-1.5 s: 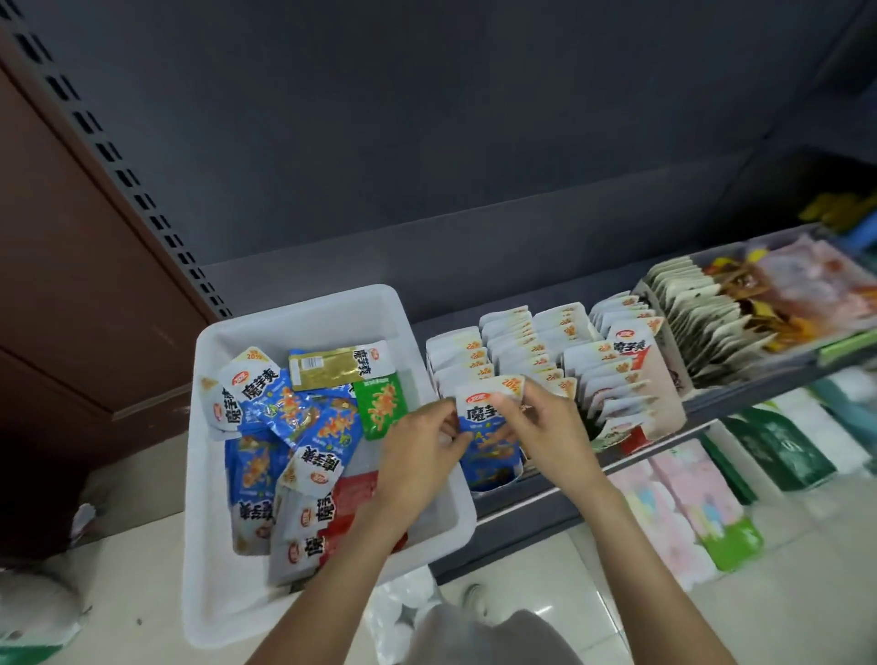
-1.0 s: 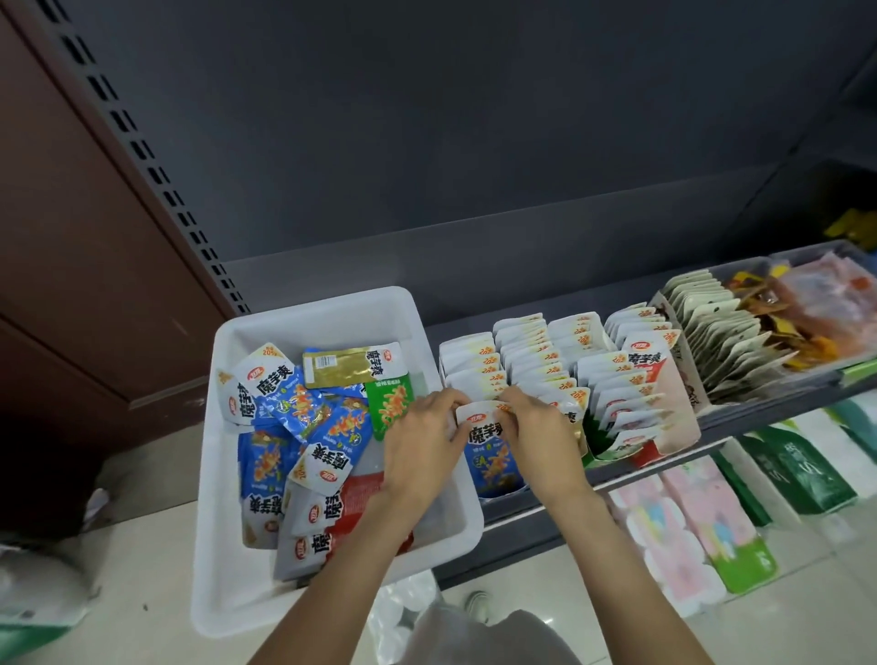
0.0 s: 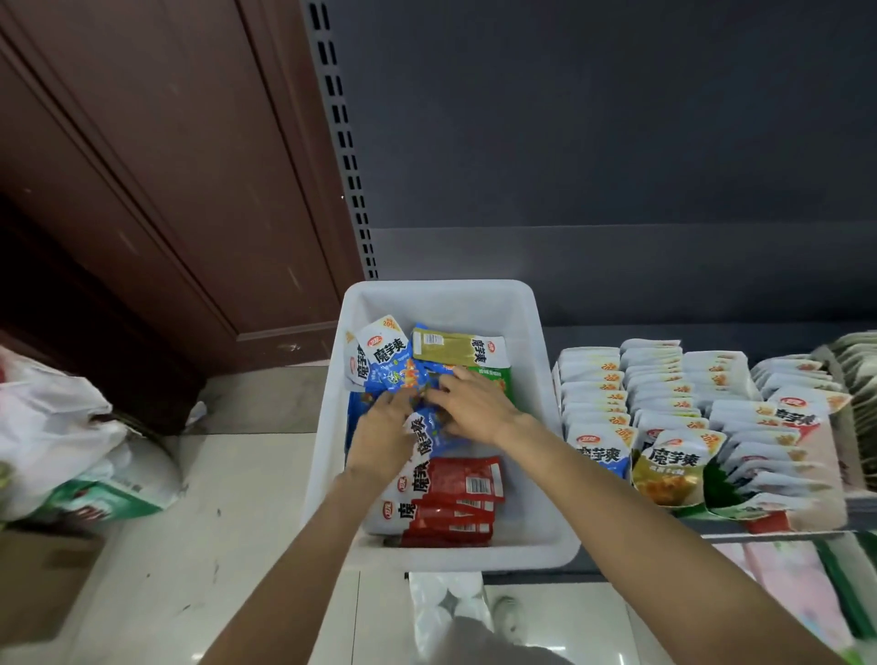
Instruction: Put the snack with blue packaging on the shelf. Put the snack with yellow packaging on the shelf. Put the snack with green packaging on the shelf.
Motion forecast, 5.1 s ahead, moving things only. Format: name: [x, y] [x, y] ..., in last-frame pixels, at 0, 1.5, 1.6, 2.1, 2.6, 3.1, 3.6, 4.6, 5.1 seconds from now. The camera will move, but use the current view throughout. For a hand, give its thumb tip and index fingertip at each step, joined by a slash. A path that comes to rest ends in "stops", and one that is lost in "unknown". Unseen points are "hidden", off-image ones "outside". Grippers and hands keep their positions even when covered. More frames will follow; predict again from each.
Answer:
blue snack packet: [422, 426] [600, 475] stops
yellow snack packet: [459, 348] [459, 348] [459, 348] [459, 348] [439, 352] [511, 390] [825, 451] [668, 487] [668, 487]
left hand: [415, 430]/[416, 389] [587, 430]/[588, 418] [587, 429]/[589, 415] [445, 391]/[437, 371] [424, 405]/[420, 375] [473, 389]/[477, 388] [664, 437]/[676, 403] [578, 390]/[578, 382] [434, 415]/[430, 388]
right hand: [440, 420]/[426, 389] [612, 442]/[609, 447] [610, 442]/[612, 446] [490, 374]/[474, 354] [461, 362]/[454, 354] [544, 377]/[547, 360] outside [656, 407]/[653, 386] [474, 415]/[482, 375]

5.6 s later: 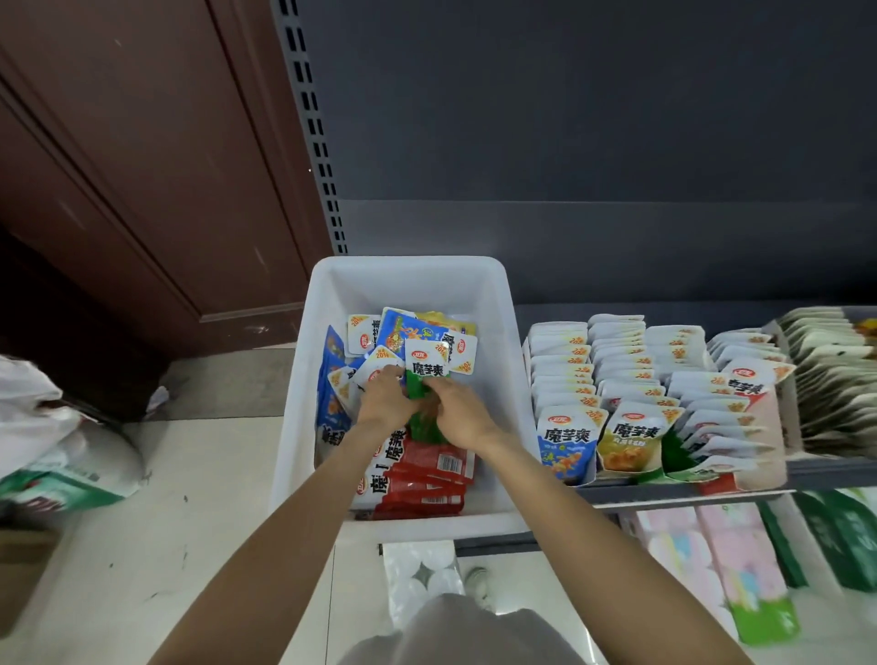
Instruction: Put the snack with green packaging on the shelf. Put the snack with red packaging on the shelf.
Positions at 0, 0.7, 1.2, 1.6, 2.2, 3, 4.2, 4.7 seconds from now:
green snack packet: [425, 388] [699, 461] outside [792, 489] [762, 478] [715, 474] [708, 460] [708, 460]
red snack packet: [425, 458] [425, 458] [425, 458] [425, 458] [425, 458] [425, 458] [406, 463] [447, 399]
left hand: [430, 398]/[410, 379] [616, 451]/[635, 439] [727, 474]/[733, 434] [703, 432]/[708, 412] [699, 424]/[703, 408] [706, 424]/[708, 405] [392, 448]/[392, 410] [399, 385]/[381, 353]
right hand: [439, 401]/[424, 375] [673, 472]/[686, 462] outside [763, 462]/[753, 446] [748, 459]/[727, 440] [725, 480]/[712, 461] [417, 483]/[416, 427] [456, 398]/[456, 389]

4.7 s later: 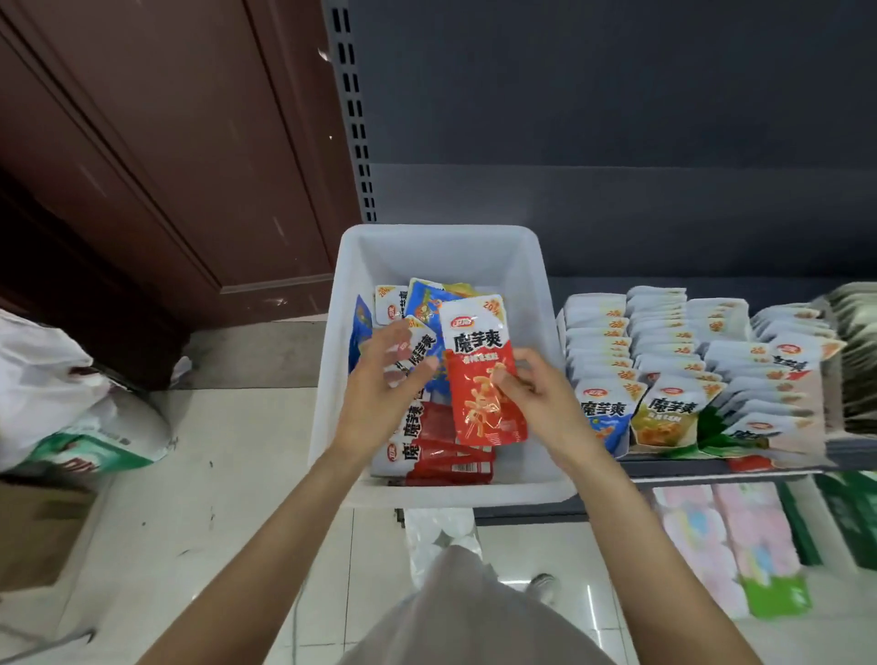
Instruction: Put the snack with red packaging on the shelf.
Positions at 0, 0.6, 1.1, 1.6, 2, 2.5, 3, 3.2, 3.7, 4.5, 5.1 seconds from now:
red snack packet: [481, 370] outside [835, 384] [803, 373] [803, 373] [803, 373] [803, 373] [803, 373] hidden hidden hidden
red snack packet: [432, 425] [432, 425] [432, 425] [432, 425] [432, 425] [430, 434] [483, 370] [513, 373] outside [817, 392] [822, 397]
left hand: [435, 355]/[415, 323] [867, 429]/outside [835, 348]/[824, 342] [763, 338]/[741, 332] [433, 431]/[436, 391] [424, 453]/[418, 394] [407, 340]/[385, 308] [471, 346]/[463, 320] [850, 396]/outside [812, 352]/[816, 349] [548, 382]/[537, 376]
right hand: [490, 369]/[490, 361] outside outside outside [545, 416]/[531, 405] [446, 464]/[437, 395] [491, 385]/[489, 368] [520, 390]/[521, 364] outside [820, 393]/[855, 372] [686, 393]/[669, 383]

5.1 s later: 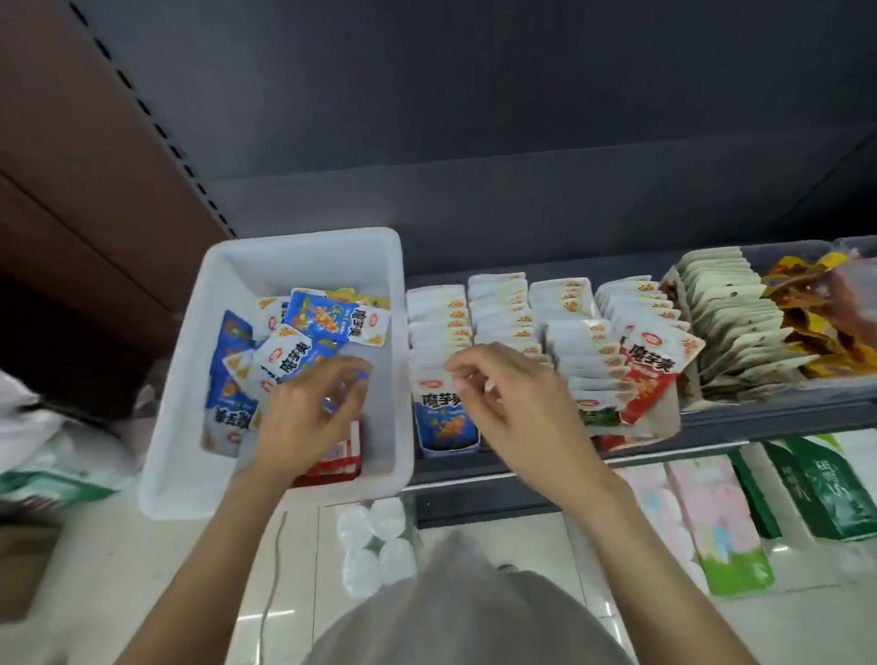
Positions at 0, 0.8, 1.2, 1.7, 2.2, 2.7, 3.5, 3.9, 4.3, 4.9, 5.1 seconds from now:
red snack packet: [340, 450] [307, 422] [334, 355] [594, 374] [736, 359] [658, 377] [666, 367] stops
red snack packet: hidden [298, 453] [298, 453] [298, 453] [298, 453] [298, 453] [298, 453] [303, 436] [304, 369] [401, 389] [609, 457]
left hand: [364, 378]/[367, 372] [283, 412]/[291, 386] [286, 359]/[292, 333] [547, 384]/[573, 347] [717, 343]/[720, 338] [650, 308]/[650, 304] [273, 443]/[290, 405] [291, 444]/[299, 397] [233, 365]/[235, 355] [410, 399]/[406, 366] [588, 460]/[598, 432]
right hand: [460, 377]/[449, 368] [325, 416]/[320, 409] [335, 366]/[344, 346] [640, 350]/[648, 348] [812, 341]/[822, 340] [707, 349]/[718, 326] [308, 459]/[298, 425] [343, 421]/[324, 388] [330, 374]/[334, 367] [442, 399]/[502, 311] [615, 438]/[631, 389]

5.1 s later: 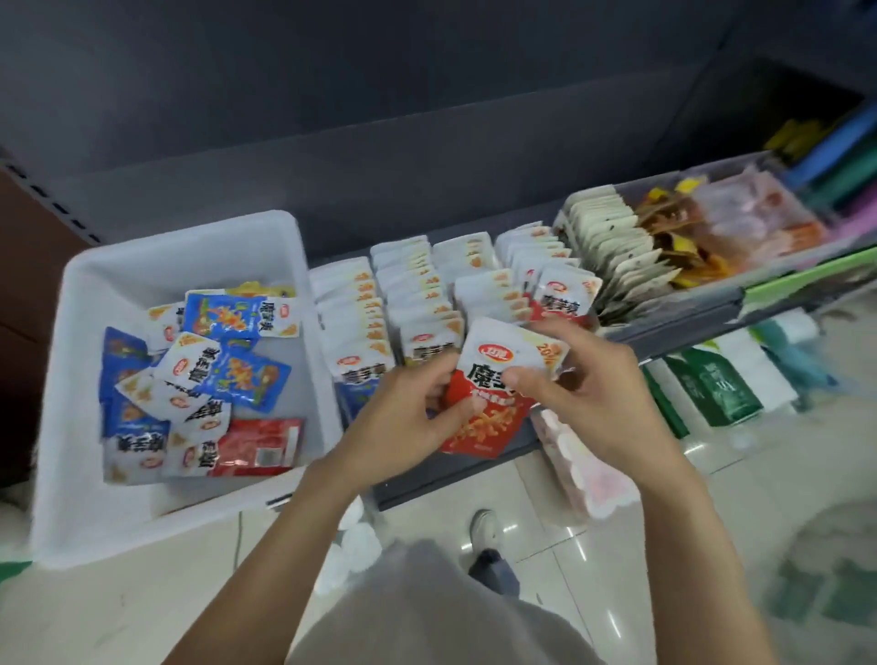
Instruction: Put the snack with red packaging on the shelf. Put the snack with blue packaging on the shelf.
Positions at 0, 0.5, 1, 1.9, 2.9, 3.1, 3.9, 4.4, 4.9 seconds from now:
red snack packet: [496, 388] [574, 316] [564, 320] [525, 311] stops
blue snack packet: [222, 370] [222, 370] [222, 370] [178, 379] [271, 349] [328, 361] [131, 393] stops
blue snack packet: [240, 315] [240, 315] [240, 315] [240, 315] [240, 315] [240, 315] [240, 315] [228, 333] [203, 331]
left hand: [489, 398]/[492, 370] [569, 278]/[573, 249] [540, 270]/[545, 258] [136, 393]/[136, 355] [325, 368]/[327, 356] [356, 375]/[357, 356] [182, 353]/[186, 334] [209, 378]/[201, 352] [178, 350]/[197, 316]
right hand: [500, 370]/[506, 323] [596, 286]/[594, 277] [578, 301]/[573, 278] [185, 377]/[194, 340] [316, 341]/[365, 310] [388, 357]/[395, 350] [250, 316]/[245, 311] [245, 341]/[243, 335] [223, 317]/[209, 320]

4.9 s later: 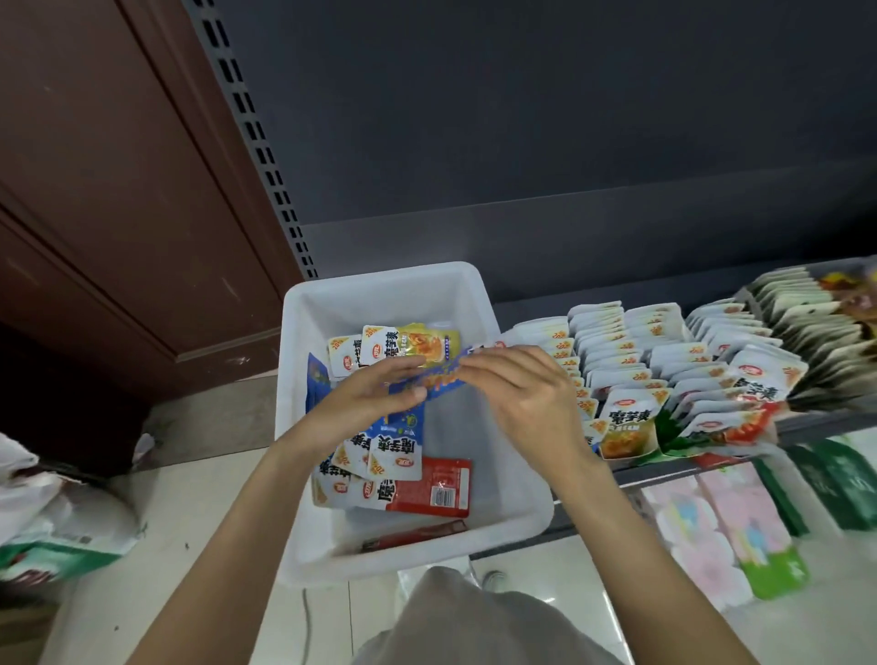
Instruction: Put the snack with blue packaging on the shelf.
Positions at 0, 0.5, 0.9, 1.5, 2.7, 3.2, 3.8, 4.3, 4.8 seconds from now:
blue snack packet: [449, 373] [628, 408] [573, 450] [567, 444] stops
blue snack packet: [397, 439] [397, 439] [397, 439] [397, 439] [484, 383] [651, 458] [572, 454] stops
left hand: [426, 388]/[434, 357] [585, 445]/[584, 423] [556, 456]/[557, 422] [501, 410]/[496, 401] [459, 405]/[456, 386] [565, 428]/[560, 397] [551, 413]/[545, 397] [486, 391]/[489, 378] [402, 461]/[363, 404]
right hand: [482, 364]/[462, 365] [628, 416]/[683, 389] [587, 453]/[588, 413] [599, 405]/[596, 366] [485, 391]/[482, 375] [629, 467]/[632, 449] [580, 463]/[596, 456] [595, 439]/[622, 423] [407, 413]/[373, 385]

